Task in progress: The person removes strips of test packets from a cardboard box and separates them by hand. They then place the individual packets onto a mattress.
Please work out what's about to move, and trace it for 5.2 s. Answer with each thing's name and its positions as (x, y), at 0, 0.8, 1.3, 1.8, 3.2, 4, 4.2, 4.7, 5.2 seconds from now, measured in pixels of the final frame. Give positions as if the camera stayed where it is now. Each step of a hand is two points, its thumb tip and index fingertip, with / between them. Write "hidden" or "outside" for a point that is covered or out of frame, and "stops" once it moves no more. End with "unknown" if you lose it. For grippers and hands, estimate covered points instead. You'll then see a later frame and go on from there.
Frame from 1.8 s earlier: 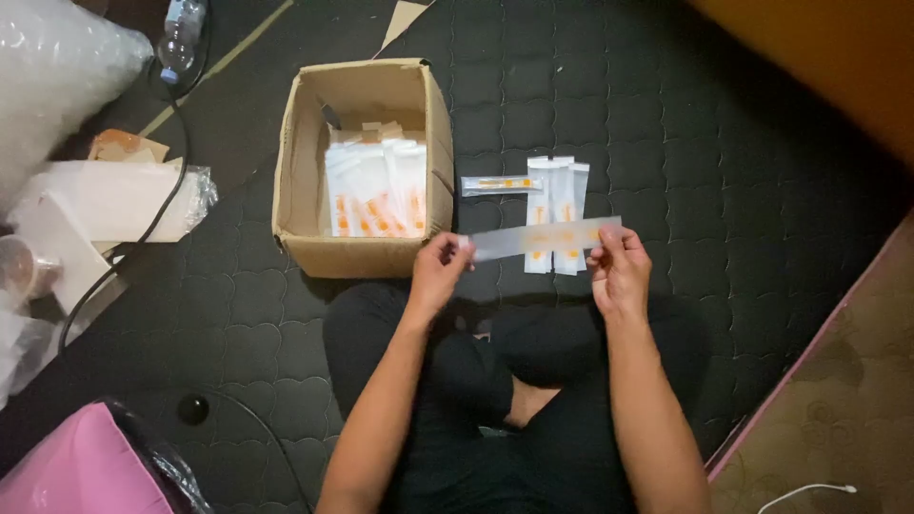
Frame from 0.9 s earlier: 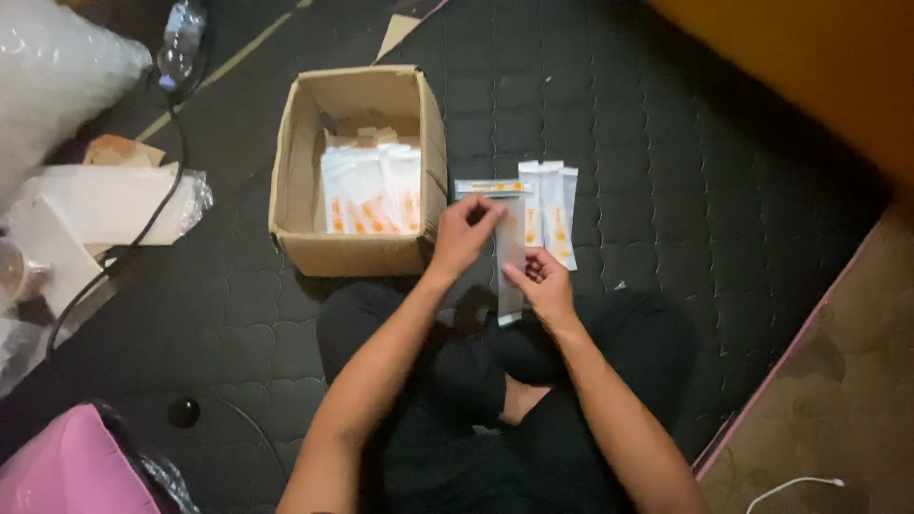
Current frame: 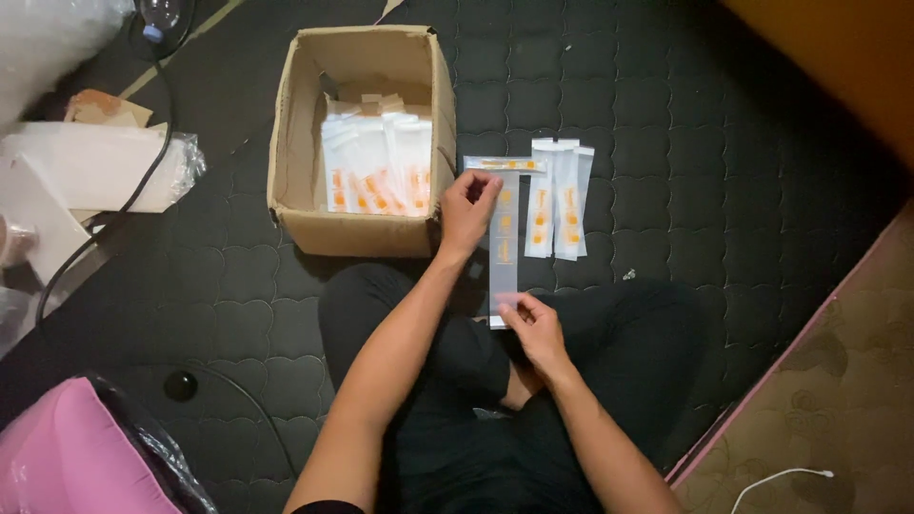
translucent packet with orange print: (504, 251) (511, 258) (531, 239) (506, 246) (522, 250) (530, 245) (540, 237) stops
left hand: (500, 180)/(497, 184) (509, 197)/(505, 191) (517, 211)/(522, 195) (510, 182)/(505, 193) (511, 184)/(510, 193) (497, 242)/(493, 245) (479, 239)/(477, 244) (474, 234)/(473, 238) (474, 233)/(475, 237)
right hand: (500, 311)/(499, 304) (505, 311)/(514, 312) (570, 205)/(532, 200) (528, 254)/(499, 251) (536, 323)/(532, 326) (507, 239)/(512, 237) (537, 233)/(545, 234) (612, 228)/(615, 232) (613, 229)/(615, 231)

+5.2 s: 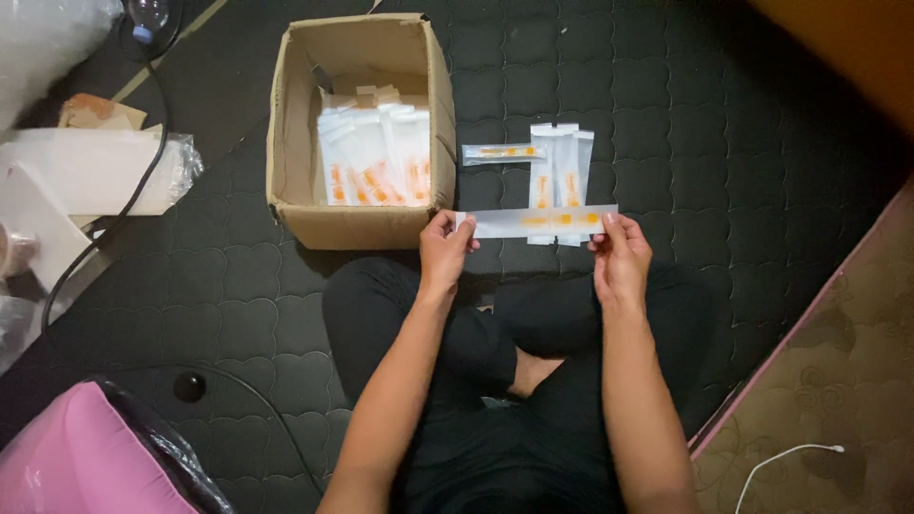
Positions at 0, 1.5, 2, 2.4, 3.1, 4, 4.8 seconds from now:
translucent packet with orange print: (536, 221) (513, 240) (519, 243) (516, 239) (559, 193) (556, 185) (563, 181)
left hand: (472, 222)/(472, 226) (517, 162)/(525, 174) (524, 170)/(527, 178) (522, 166)/(525, 175) (499, 158)/(501, 144) (501, 170)/(499, 144) (334, 85)/(337, 82)
right hand: (610, 214)/(612, 216) (509, 261)/(501, 258) (516, 299)/(507, 296) (525, 262)/(526, 248) (559, 201)/(573, 178) (541, 198)/(558, 182) (369, 126)/(363, 120)

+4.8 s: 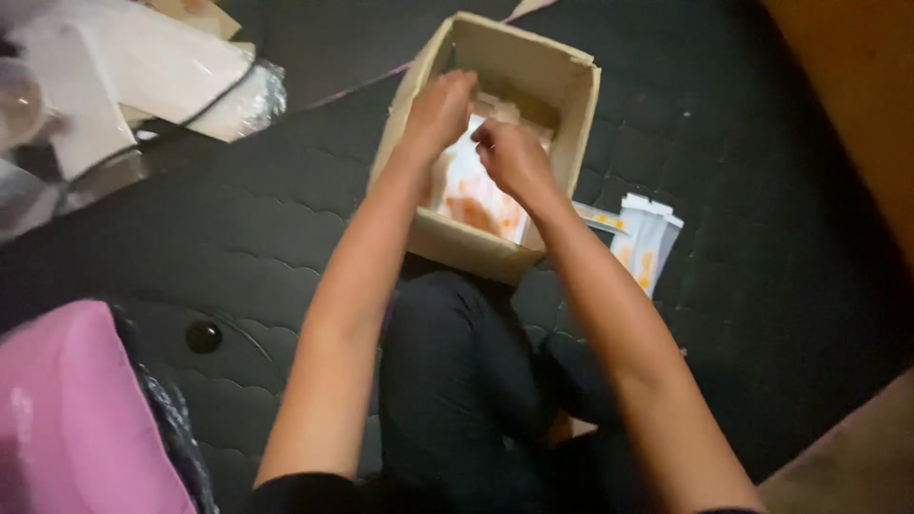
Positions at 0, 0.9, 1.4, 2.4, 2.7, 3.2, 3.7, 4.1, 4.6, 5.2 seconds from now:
translucent packet with orange print: hidden (488, 150) (603, 333) (616, 319) (615, 315) (613, 313) (637, 353) (627, 356) (616, 329) (599, 320)
left hand: (464, 97)/(468, 94) (479, 115)/(472, 112) (571, 304)/(565, 298) (561, 293)/(555, 288) (563, 291)/(557, 286) (563, 287)/(557, 282) (559, 371)/(562, 364) (652, 337)/(649, 320) (644, 287)/(641, 284) (631, 255)/(624, 258)
right hand: (484, 150)/(479, 141) (481, 122)/(482, 146) (588, 318)/(584, 318) (680, 346)/(678, 336) (678, 342)/(678, 329) (675, 340)/(673, 329) (699, 333)/(698, 321) (635, 329)/(649, 313) (614, 321)/(622, 320) (572, 372)/(574, 361)

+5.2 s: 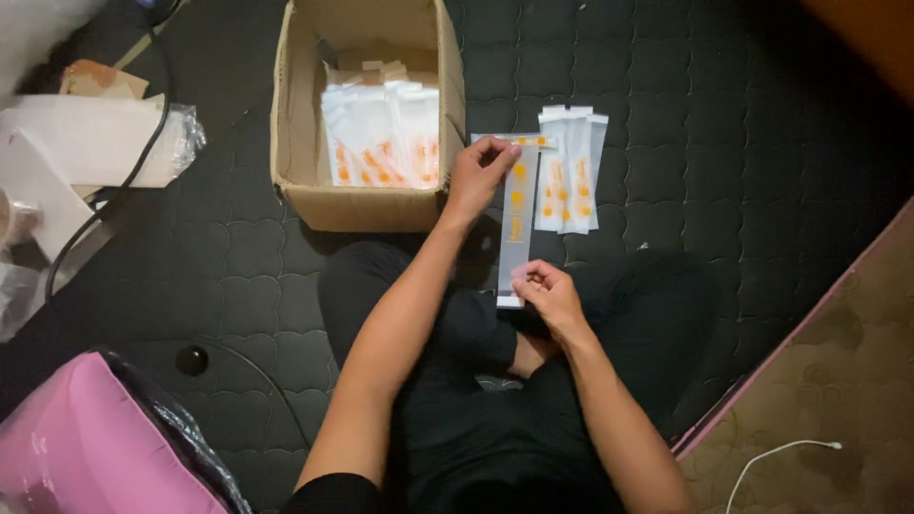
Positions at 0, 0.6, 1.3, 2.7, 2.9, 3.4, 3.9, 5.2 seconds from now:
translucent packet with orange print: (517, 224) (516, 226) (512, 217) (525, 211) (533, 207) (537, 207) (537, 204) (526, 210)
left hand: (518, 149)/(516, 155) (516, 153)/(515, 155) (505, 195)/(507, 191) (455, 201)/(453, 197) (455, 197)/(455, 193) (457, 196)/(457, 192) (457, 194)/(457, 191) (527, 170)/(522, 172)
right hand: (512, 283)/(514, 273) (513, 284)/(513, 274) (511, 209)/(517, 209) (588, 215)/(593, 212) (595, 211)/(601, 209) (598, 213)/(600, 208) (593, 210)/(597, 203) (524, 209)/(529, 210)

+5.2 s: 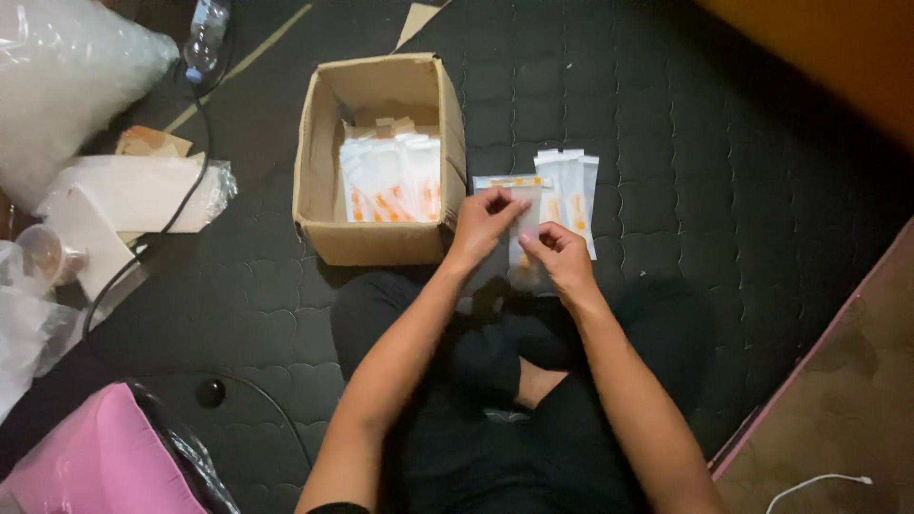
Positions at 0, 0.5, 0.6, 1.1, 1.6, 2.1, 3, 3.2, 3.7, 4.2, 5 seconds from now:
translucent packet with orange print: (524, 240) (516, 255) (517, 256) (513, 254) (512, 255) (527, 256) (514, 245) (511, 254) (512, 260) stops
right hand: (522, 239)/(527, 240) (513, 313)/(514, 311) (515, 313)/(517, 314) (514, 320)/(514, 316) (510, 323)/(510, 317) (518, 298)/(524, 298) (530, 241)/(514, 242) (525, 276)/(508, 275) (521, 316)/(507, 316) (520, 315)/(507, 315) (538, 312)/(553, 305)

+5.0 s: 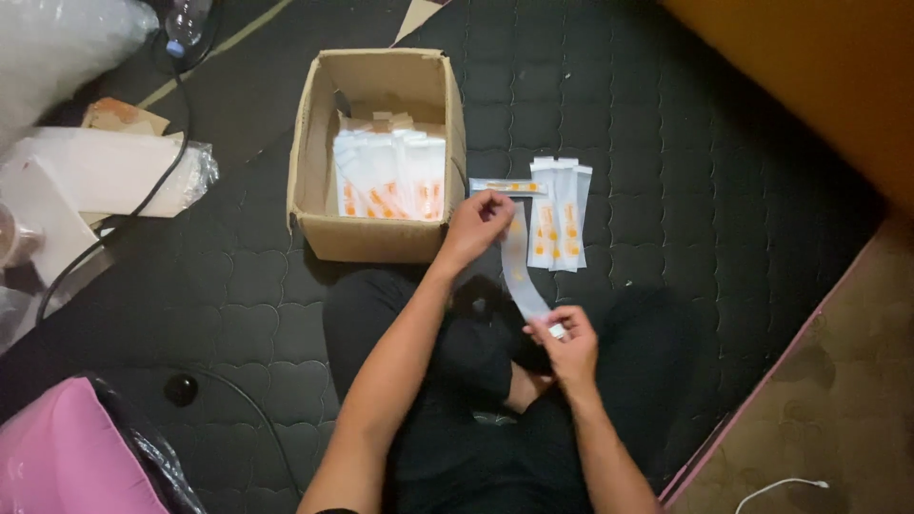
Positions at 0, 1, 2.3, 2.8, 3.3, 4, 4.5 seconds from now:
translucent packet with orange print: (517, 271) (522, 256) (535, 251) (548, 263) (551, 297) (511, 248) (502, 262)
left hand: (513, 211)/(509, 213) (465, 256)/(464, 254) (463, 247)/(463, 246) (474, 271)/(472, 272) (529, 286)/(528, 265) (513, 183)/(507, 187) (512, 206)/(507, 208)
right hand: (534, 325)/(549, 318) (531, 255)/(533, 259) (586, 253)/(589, 257) (597, 251)/(599, 259) (559, 257)/(564, 258) (505, 318)/(499, 319) (491, 329)/(485, 328)

